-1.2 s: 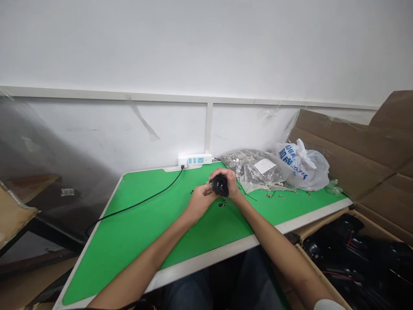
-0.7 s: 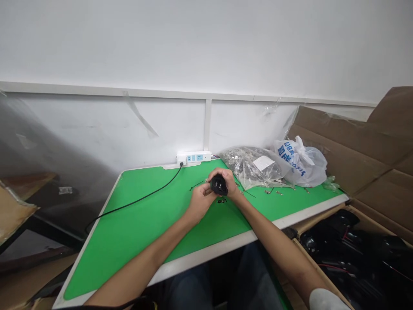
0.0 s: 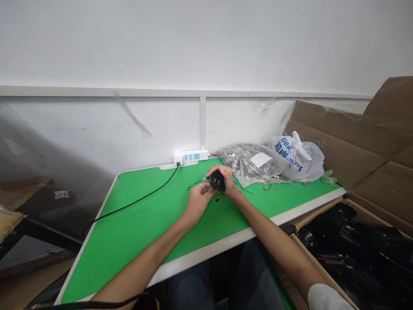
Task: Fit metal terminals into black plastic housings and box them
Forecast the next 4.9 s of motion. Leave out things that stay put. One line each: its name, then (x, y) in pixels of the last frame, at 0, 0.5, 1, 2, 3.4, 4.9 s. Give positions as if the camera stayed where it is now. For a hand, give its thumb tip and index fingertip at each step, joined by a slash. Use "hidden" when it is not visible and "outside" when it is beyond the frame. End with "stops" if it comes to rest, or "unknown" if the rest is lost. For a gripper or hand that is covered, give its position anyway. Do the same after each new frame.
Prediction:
black plastic housing: (217, 181) (214, 182) (214, 183) (212, 186) (210, 183) (195, 175)
left hand: (221, 187)/(218, 188) (220, 188)/(216, 189) (220, 189)/(216, 188) (218, 189)/(214, 186) (213, 187)/(214, 180) (193, 167)/(193, 168)
right hand: (220, 167)/(209, 177) (217, 171)/(207, 180) (217, 170)/(206, 180) (216, 172)/(205, 183) (218, 159)/(202, 169) (220, 179)/(220, 179)

